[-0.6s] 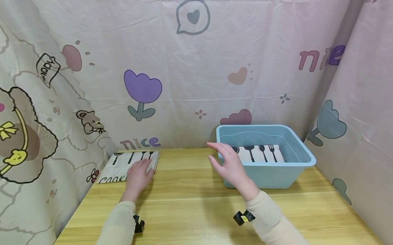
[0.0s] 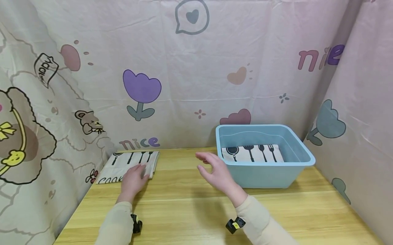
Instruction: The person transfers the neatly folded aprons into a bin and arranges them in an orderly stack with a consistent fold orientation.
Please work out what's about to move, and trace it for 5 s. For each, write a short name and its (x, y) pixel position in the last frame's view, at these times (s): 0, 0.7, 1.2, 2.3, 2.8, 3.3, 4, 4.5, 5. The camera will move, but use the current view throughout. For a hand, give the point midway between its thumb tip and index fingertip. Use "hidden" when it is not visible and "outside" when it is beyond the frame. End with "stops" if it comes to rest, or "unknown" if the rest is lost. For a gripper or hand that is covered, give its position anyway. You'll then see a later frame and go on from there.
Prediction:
folded white apron with utensil print: (128, 167) (128, 167) (136, 170) (161, 176) (169, 178) (172, 178) stops
left hand: (141, 171) (140, 177) (148, 181) (174, 189) (181, 192) (184, 193) (169, 177) (151, 172) (139, 172)
right hand: (193, 162) (190, 166) (189, 168) (196, 174) (199, 175) stops

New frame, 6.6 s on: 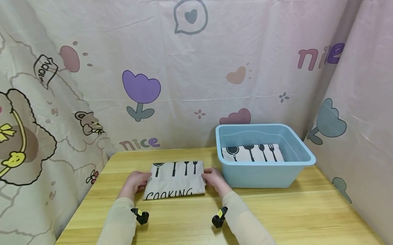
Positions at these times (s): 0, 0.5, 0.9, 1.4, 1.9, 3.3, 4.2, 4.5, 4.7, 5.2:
folded white apron with utensil print: (176, 180) (175, 178) (174, 176) (169, 168) (163, 162) (186, 145) (224, 140) (235, 139) (243, 139) (254, 139)
left hand: (143, 177) (144, 177) (142, 175) (135, 167) (128, 159) (147, 141) (184, 133) (196, 133) (204, 133) (217, 133)
right hand: (198, 175) (197, 174) (197, 172) (194, 164) (191, 157) (219, 140) (257, 136) (267, 133) (273, 133) (285, 133)

